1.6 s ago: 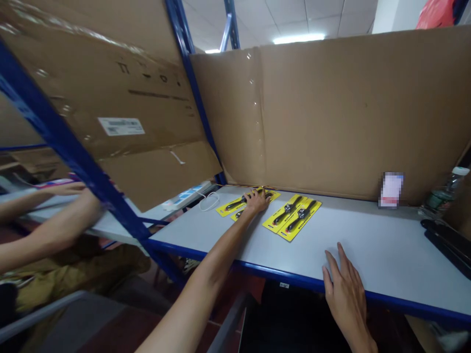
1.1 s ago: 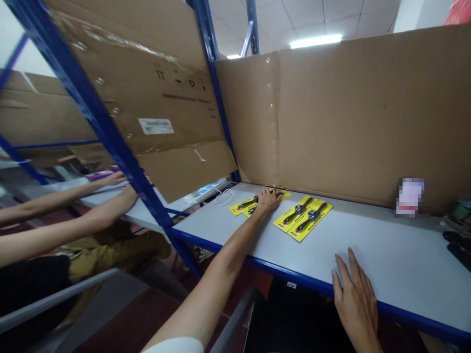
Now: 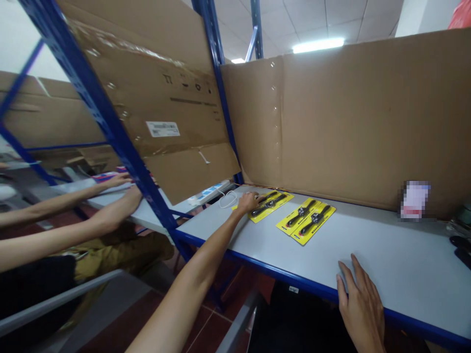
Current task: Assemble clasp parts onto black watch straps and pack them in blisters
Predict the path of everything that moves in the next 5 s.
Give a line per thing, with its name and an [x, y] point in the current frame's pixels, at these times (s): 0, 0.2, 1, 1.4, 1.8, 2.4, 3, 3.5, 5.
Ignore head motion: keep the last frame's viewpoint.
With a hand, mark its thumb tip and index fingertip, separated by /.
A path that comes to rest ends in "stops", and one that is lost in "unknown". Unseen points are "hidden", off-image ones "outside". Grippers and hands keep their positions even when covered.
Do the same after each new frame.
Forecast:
yellow backing card: [252, 203] [252, 201] [252, 202] [255, 201] [253, 200] [260, 189] [322, 214] [290, 208] [318, 228]
black two-handled tool (strap-like spokeshave body): [256, 199] [256, 198] [257, 199] [259, 199] [258, 198] [264, 187] [324, 209] [291, 208] [318, 221]
clear plastic blister: [255, 200] [256, 198] [256, 200] [258, 199] [257, 197] [262, 188] [324, 211] [291, 208] [318, 224]
left hand: [263, 198]/[259, 196] [263, 195]/[259, 196] [264, 202]/[258, 198] [263, 201]/[257, 200] [262, 201]/[257, 196] [268, 190]/[264, 181] [331, 213]/[332, 209] [294, 209]/[294, 204] [315, 211]/[320, 203]
right hand: [341, 277]/[341, 263] [340, 278]/[340, 264] [340, 277]/[340, 265] [340, 278]/[340, 265] [340, 277]/[339, 264] [341, 278]/[339, 265] [342, 275]/[339, 262] [341, 275]/[341, 263] [340, 217]/[338, 219]

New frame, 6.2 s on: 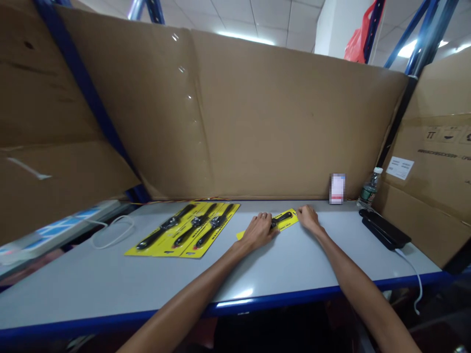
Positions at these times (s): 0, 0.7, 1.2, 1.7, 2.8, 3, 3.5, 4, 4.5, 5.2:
yellow backing card: [272, 224] [273, 223] [272, 221] [272, 222] [284, 218] [290, 216] [305, 212] [306, 208] [304, 204] [308, 199]
right hand: [299, 213]/[296, 216] [296, 210]/[295, 210] [299, 207]/[297, 207] [298, 212]/[298, 209] [304, 206]/[305, 208] unknown

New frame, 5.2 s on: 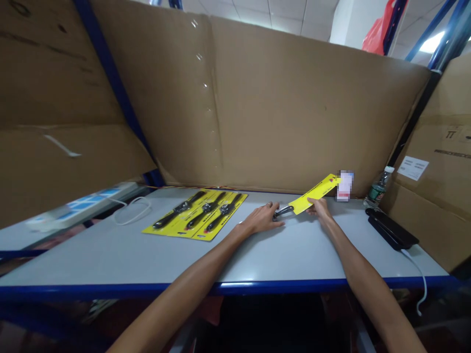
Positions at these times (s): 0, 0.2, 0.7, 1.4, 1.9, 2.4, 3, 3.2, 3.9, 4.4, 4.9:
yellow backing card: [315, 194] [318, 194] [323, 192] [326, 200] [319, 203] stops
clear plastic blister: [275, 214] [279, 211] [279, 208] [273, 205] [269, 199] stops
left hand: [283, 224]/[279, 212] [283, 224]/[279, 212] [283, 221]/[282, 209] [275, 212]/[283, 208] [270, 202]/[273, 202] [280, 214]/[281, 214] [277, 220]/[278, 208] [277, 221]/[277, 209] [278, 214]/[275, 215] [277, 214]/[280, 209] [277, 215]/[278, 212]
right hand: [307, 200]/[307, 200] [311, 198]/[310, 199] [317, 194]/[316, 195] [321, 190]/[311, 195] [291, 209]/[292, 211] [288, 219]/[287, 216] [294, 216]/[292, 213] [295, 217]/[293, 213] [294, 209]/[294, 207] [284, 218]/[284, 215] [285, 217]/[282, 212]

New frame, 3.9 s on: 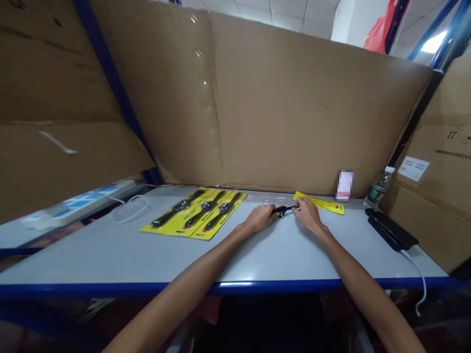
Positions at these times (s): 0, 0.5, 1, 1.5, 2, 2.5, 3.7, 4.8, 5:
right hand: [293, 209]/[294, 207] [283, 217]/[283, 214] [284, 217]/[281, 212] [285, 215]/[280, 213] [281, 212]/[285, 215] [285, 216]/[279, 215] [287, 215]/[282, 216] [289, 214]/[280, 212] [288, 216]/[281, 217]

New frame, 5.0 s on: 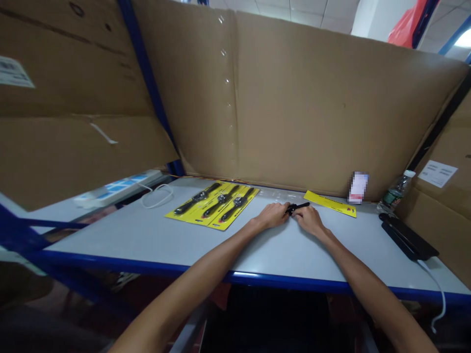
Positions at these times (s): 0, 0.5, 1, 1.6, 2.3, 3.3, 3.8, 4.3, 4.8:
black two-handled tool (strap-like spokeshave body): [291, 209] [290, 208] [290, 208] [290, 208] [290, 209] [291, 204] [291, 199] [288, 202] [289, 205]
small silver metal blade: hidden hidden hidden hidden hidden [295, 212] [302, 204] hidden hidden
left hand: [287, 214]/[289, 209] [287, 213]/[289, 209] [287, 213]/[289, 209] [287, 213]/[288, 209] [288, 211]/[292, 207] [289, 207]/[292, 206] [288, 197]/[289, 204] [288, 202]/[285, 207] [287, 207]/[286, 207]
right hand: [299, 215]/[291, 215] [300, 214]/[289, 211] [294, 213]/[290, 212] [294, 214]/[292, 209] [296, 213]/[292, 211] [298, 208]/[299, 214] [303, 202]/[305, 207] unknown

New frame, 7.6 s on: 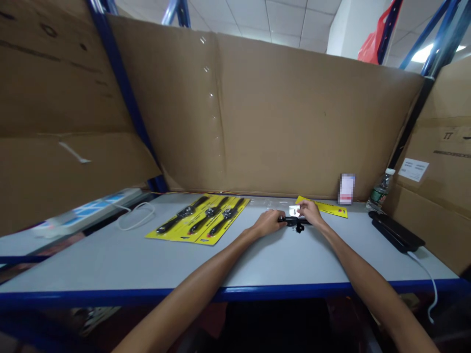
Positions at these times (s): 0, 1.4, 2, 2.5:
black two-handled tool (strap-like spokeshave body): [291, 221] [280, 215] stops
left hand: [284, 223]/[283, 223] [293, 228]/[297, 214] [282, 222]/[285, 223] [278, 218]/[285, 217]
right hand: [298, 211]/[296, 207] [307, 211]/[305, 212] stops

